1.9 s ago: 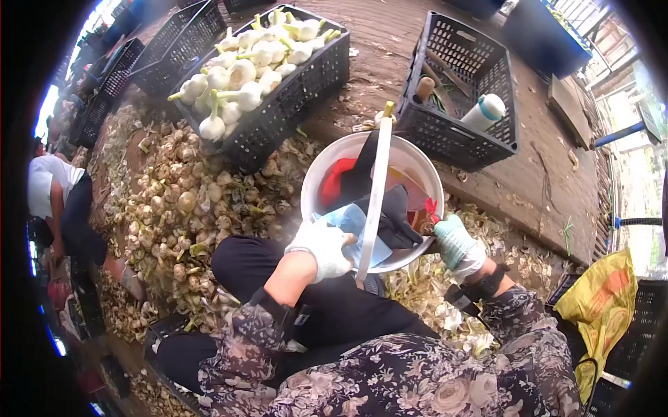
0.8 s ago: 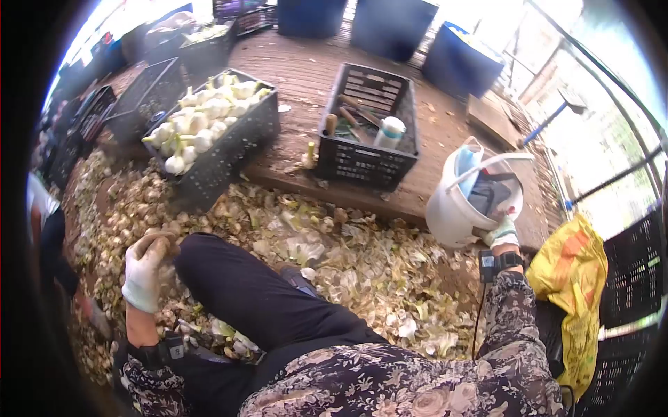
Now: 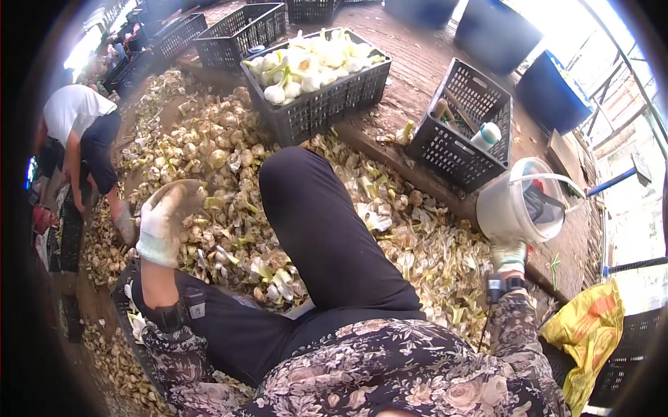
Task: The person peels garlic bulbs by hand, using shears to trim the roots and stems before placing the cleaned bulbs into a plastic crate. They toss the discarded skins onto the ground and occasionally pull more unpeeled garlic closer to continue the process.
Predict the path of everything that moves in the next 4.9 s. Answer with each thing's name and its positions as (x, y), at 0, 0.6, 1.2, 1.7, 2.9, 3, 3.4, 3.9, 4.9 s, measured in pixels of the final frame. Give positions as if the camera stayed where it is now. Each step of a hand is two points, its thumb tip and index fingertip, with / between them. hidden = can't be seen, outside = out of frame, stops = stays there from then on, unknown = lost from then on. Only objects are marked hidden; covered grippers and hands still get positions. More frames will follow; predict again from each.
small red-handled shears: hidden (403, 202) hidden hidden hidden hidden hidden (296, 186) (237, 199)
garlic bulb with stem: hidden hidden hidden (342, 97) hidden hidden hidden hidden (207, 224)
left hand: (179, 187)/(191, 182) (187, 203)/(194, 203) (289, 226)/(276, 213) (292, 265)/(283, 254) (326, 274)/(320, 269) (320, 283)/(314, 277) (338, 266)/(337, 259) (270, 230)/(269, 233) (222, 236)/(192, 212)
right hand: (506, 229)/(504, 230) (406, 204)/(412, 191) (402, 192)/(420, 179) (326, 106)/(328, 107) (354, 267)/(347, 261) (368, 269)/(368, 263) (333, 246)/(342, 241) (294, 193)/(298, 191) (218, 208)/(220, 211)

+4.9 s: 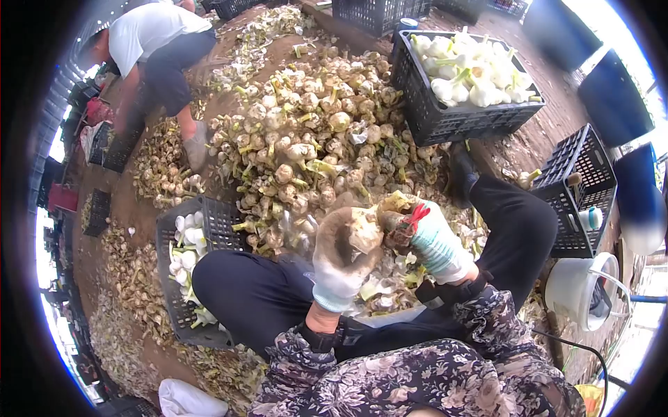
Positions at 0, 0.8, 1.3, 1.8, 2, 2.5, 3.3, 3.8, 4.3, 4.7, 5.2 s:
small red-handled shears: (414, 218) (409, 210) (414, 229) (403, 228) (438, 196) (435, 203) (421, 251) (410, 226) (394, 234) (388, 249) (407, 247)
garlic bulb with stem: (364, 231) (354, 224) (365, 240) (369, 237) (368, 229) (346, 243) (343, 238) (357, 246) (346, 255) (343, 264) (352, 260)
left hand: (379, 252)/(351, 211) (355, 230)/(341, 203) (375, 255)/(362, 213) (378, 250)/(359, 214) (374, 244)/(362, 211) (328, 226)/(337, 217) (321, 213)/(344, 213) (337, 222)/(353, 222) (313, 225)/(335, 228) (315, 239)/(336, 244) (324, 230)/(346, 235)
right hand: (386, 219)/(383, 220) (391, 222)/(383, 216) (407, 230)/(414, 212) (397, 228)/(395, 219) (407, 209)/(400, 202) (408, 202)/(396, 207) (424, 250)/(427, 239) (404, 235)/(399, 225) (376, 242)/(375, 236) (357, 262)/(365, 254) (390, 254)/(374, 238)

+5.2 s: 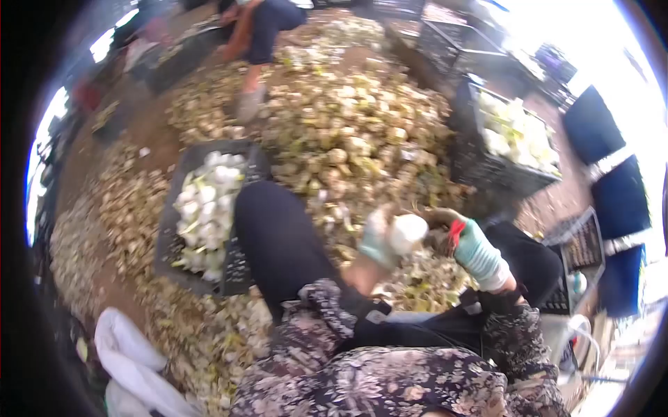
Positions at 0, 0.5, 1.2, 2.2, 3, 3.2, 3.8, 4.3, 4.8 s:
small red-handled shears: (454, 234) (482, 186) (534, 100) (412, 167) (429, 181) (433, 173) (411, 185) (439, 184) (438, 181)
garlic bulb with stem: (407, 231) (467, 194) hidden hidden hidden hidden hidden hidden hidden
garlic bulb with stem: hidden hidden hidden (371, 168) (398, 173) (401, 169) (383, 170) (394, 161) (401, 181)
left hand: (393, 199)/(411, 208) (431, 191)/(425, 174) (350, 129)/(347, 132) (374, 165)/(375, 163) (413, 190)/(410, 148) (410, 188)/(409, 148) (396, 173)/(385, 161) (402, 170)/(397, 154) (404, 199)/(400, 166)
right hand: (439, 236)/(430, 219) (473, 186)/(462, 180) (525, 101)/(526, 98) (396, 166)/(389, 160) (408, 172)/(403, 167) (414, 172)/(411, 172) (407, 178)/(406, 174) (432, 184)/(428, 180) (416, 179)/(411, 188)

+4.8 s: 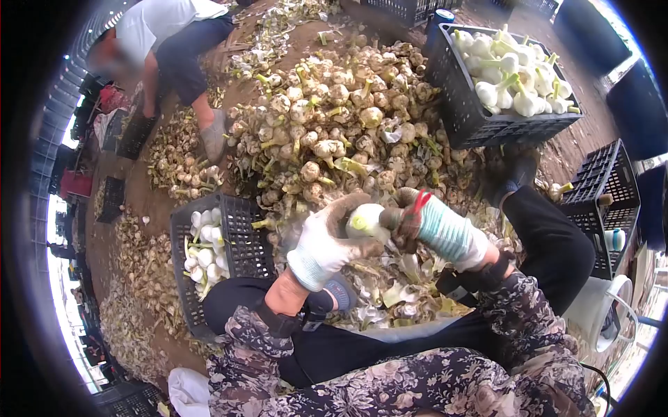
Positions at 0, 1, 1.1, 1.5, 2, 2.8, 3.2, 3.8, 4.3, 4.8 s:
small red-handled shears: (417, 207) (410, 218) (423, 204) (400, 224) (394, 230) (329, 283) (370, 232) (313, 163) (374, 190) (399, 181)
garlic bulb with stem: (367, 223) (365, 216) (369, 218) (359, 221) (331, 221) (241, 241) (171, 256) (200, 208) (328, 157) (520, 28)
left hand: (376, 248)/(363, 197) (366, 228)/(360, 195) (362, 230)/(361, 196) (347, 202)/(359, 197) (298, 186)/(326, 193) (240, 208)/(248, 209) (154, 233)/(164, 228) (175, 203)/(188, 199) (302, 134)/(328, 141) (482, 9)/(491, 20)
right hand: (383, 222)/(385, 223) (385, 221)/(389, 210) (393, 210)/(395, 206) (385, 214)/(385, 206) (365, 237)/(367, 212) (326, 276)/(316, 272) (374, 230)/(369, 225) (319, 163)/(325, 155) (357, 194)/(348, 199) (387, 185)/(376, 184)

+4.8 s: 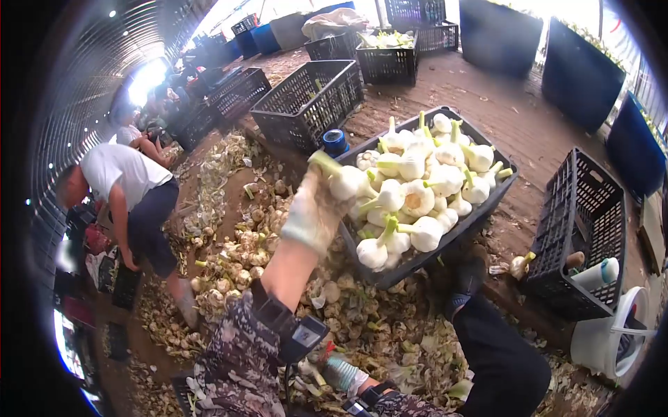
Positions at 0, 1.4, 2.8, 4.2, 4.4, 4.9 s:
small red-handled shears: (328, 349) (259, 387) (263, 400) (312, 391) (282, 393) (294, 397)
garlic bulb with stem: (348, 182) (353, 225) stops
garlic bulb with stem: hidden (237, 388) (246, 391) (263, 405) (267, 405) (276, 404)
left hand: (312, 167)/(332, 169) (232, 408)/(226, 379) (243, 404)/(230, 378) outside/(245, 389) outside/(254, 393) outside/(261, 389)
right hand: (316, 358)/(307, 358) (238, 386)/(240, 374) (246, 400)/(248, 397) (288, 407)/(287, 393) (269, 400)/(271, 393) (271, 404)/(280, 401)

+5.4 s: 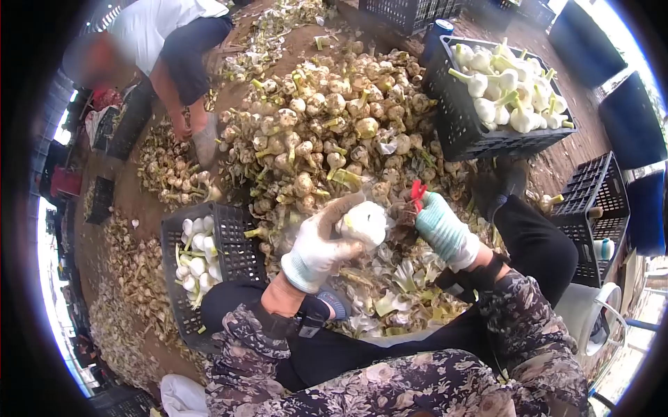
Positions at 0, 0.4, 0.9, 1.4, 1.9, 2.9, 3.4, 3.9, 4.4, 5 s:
small red-handled shears: (416, 195) (398, 219) (395, 211) (411, 197) (386, 252) (400, 180) (326, 216) (260, 230) (306, 183) (295, 173)
garlic bulb with stem: (363, 224) (339, 232) (338, 229) (353, 226) (344, 239) (218, 224) (177, 258) stops
garlic bulb with stem: hidden hidden hidden hidden hidden hidden hidden (235, 205) (244, 202) (250, 208)
left hand: (363, 247)/(359, 201) (323, 203)/(346, 196) (326, 207)/(341, 193) (332, 203)/(344, 192) (327, 207)/(340, 202) (183, 214)/(183, 214) (239, 198)/(231, 185) (228, 196)/(244, 190) (258, 226)/(224, 182) (279, 229)/(234, 185)
right hand: (395, 208)/(389, 207) (378, 237)/(365, 228) (373, 219)/(374, 215) (386, 207)/(383, 203) (362, 244)/(357, 215) (391, 189)/(382, 177) (333, 207)/(327, 193) (254, 214)/(238, 167) (272, 175)/(269, 177) (269, 196)/(269, 191)

